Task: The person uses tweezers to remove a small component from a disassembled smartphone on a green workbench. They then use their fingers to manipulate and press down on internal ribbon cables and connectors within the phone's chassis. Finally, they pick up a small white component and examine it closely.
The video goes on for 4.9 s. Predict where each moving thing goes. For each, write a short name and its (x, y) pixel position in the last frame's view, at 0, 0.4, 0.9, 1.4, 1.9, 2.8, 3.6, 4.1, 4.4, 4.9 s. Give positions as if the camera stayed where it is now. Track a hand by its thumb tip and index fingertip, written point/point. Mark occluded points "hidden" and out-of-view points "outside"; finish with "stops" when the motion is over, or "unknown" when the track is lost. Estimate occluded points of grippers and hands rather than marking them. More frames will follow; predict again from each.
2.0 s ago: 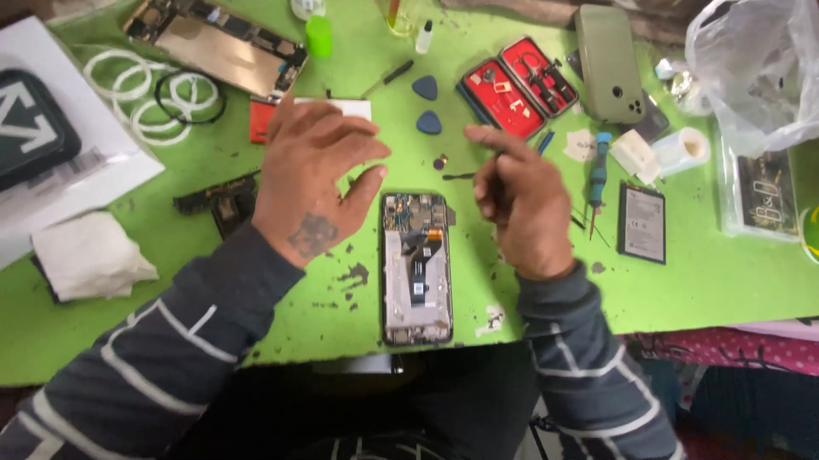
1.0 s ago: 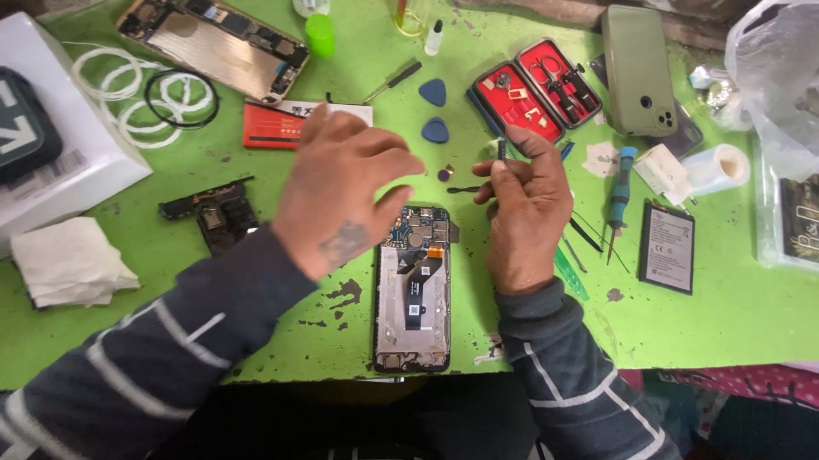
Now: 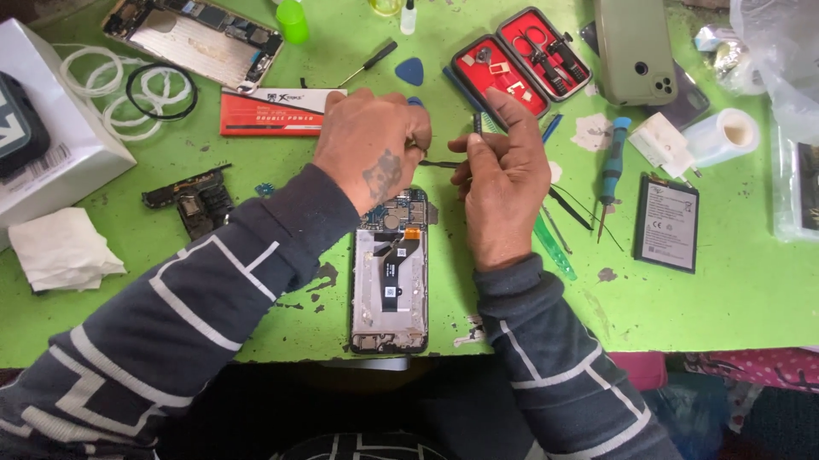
small round silver and purple phone component: hidden hidden (362, 152) (384, 218) (388, 227) (383, 196) (370, 155) (370, 161) (371, 166) (374, 166)
small black precision screwdriver: (477, 125) (476, 126) (464, 134) (439, 166) (441, 203) (445, 198) hidden hidden (454, 209) (454, 209)
left hand: (413, 150)/(420, 156) (415, 145)/(415, 155) (370, 146)/(367, 129) (387, 211)/(395, 186) (395, 217)/(402, 199) (387, 188)/(392, 167) (367, 160)/(370, 106) (364, 159)/(366, 97) (366, 168)/(373, 103) (366, 164)/(381, 109)
right hand: (480, 142)/(492, 97) (474, 139)/(486, 94) (458, 148)/(461, 119) (441, 177)/(443, 146) (445, 214)/(439, 192) (453, 206)/(451, 182) (383, 145)/(378, 154) (441, 137)/(406, 150) (525, 152)/(508, 132) (516, 152)/(506, 141)

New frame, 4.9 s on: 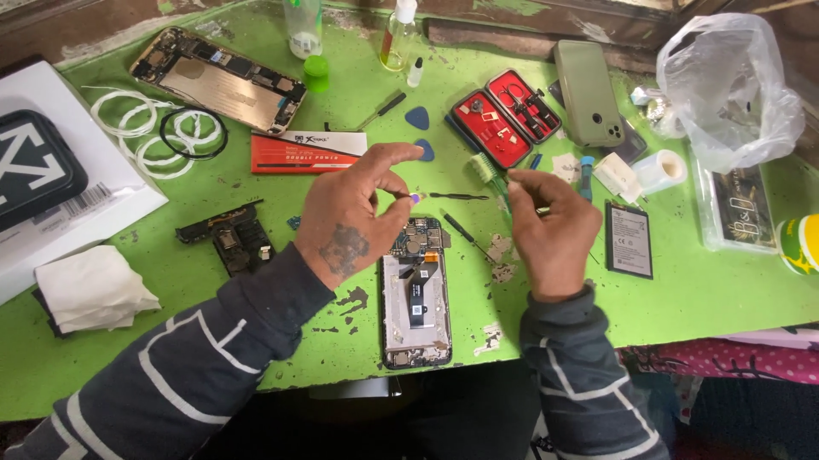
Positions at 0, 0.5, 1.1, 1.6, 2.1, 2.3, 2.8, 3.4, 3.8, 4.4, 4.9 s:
small round silver and purple phone component: (415, 199) (406, 191) (427, 200) (466, 217) (652, 115) (613, 32) (649, 41) (626, 60) (588, 47) (584, 55) (595, 63)
metal tweezers: hidden (522, 207) (517, 203) (513, 203) stops
left hand: (400, 197)/(417, 152) (395, 192)/(406, 182) (424, 196)/(447, 191) (452, 230)/(458, 219) (623, 153)/(655, 127) (593, 82)/(616, 37) (618, 90)/(637, 69) (590, 103)/(625, 85) (563, 73)/(575, 52) (558, 71)/(576, 58) (572, 79)/(582, 76)
right hand: (517, 186)/(509, 176) (519, 216)/(522, 202) (516, 224)/(522, 214) (513, 217)/(522, 207) stops

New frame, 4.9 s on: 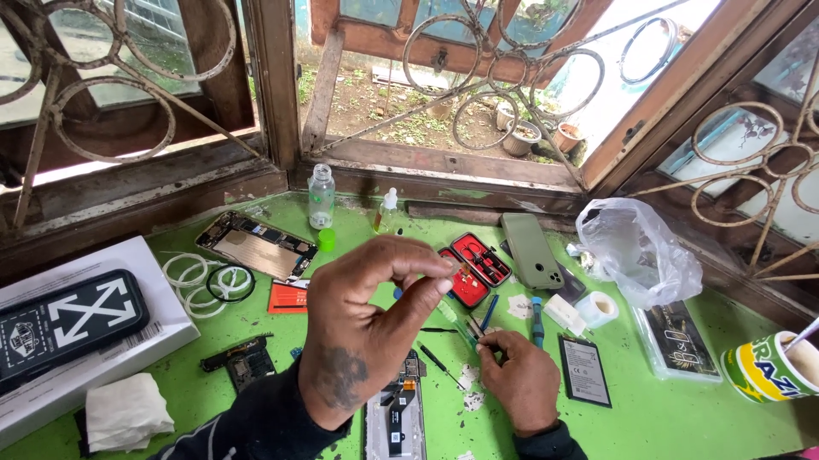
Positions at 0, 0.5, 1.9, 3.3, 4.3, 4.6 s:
left hand: (447, 275)/(448, 276) (441, 266)/(432, 239) (443, 283)/(449, 289) (447, 265)/(432, 273) (451, 262)/(441, 269) (451, 258)/(439, 273)
right hand: (483, 349)/(483, 341) (477, 351)/(483, 336) (476, 284)/(444, 286) (467, 274)/(453, 260) (466, 274)/(452, 272) (502, 277)/(452, 272)

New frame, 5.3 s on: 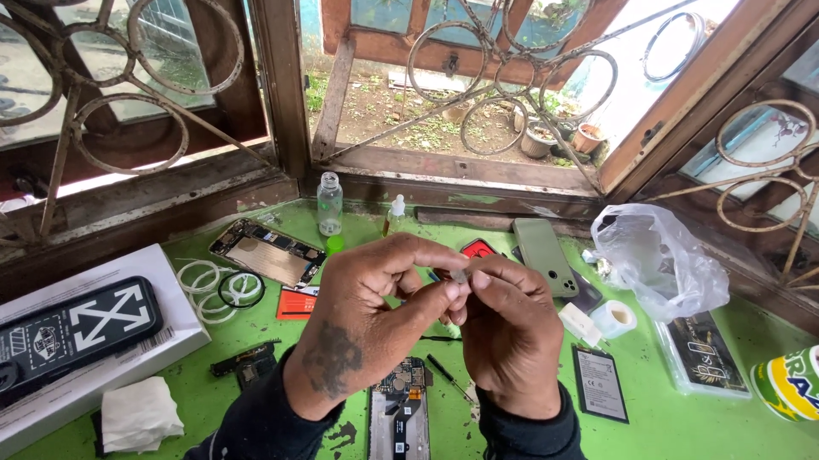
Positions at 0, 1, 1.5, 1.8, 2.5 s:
left hand: (461, 285)/(470, 266) (433, 262)/(434, 279) (449, 276)/(439, 283) (447, 276)/(440, 283) (455, 273)/(459, 272)
right hand: (475, 278)/(460, 287) (447, 282)/(437, 283) (463, 274)/(452, 279) (463, 274)/(451, 278) (506, 282)/(460, 265)

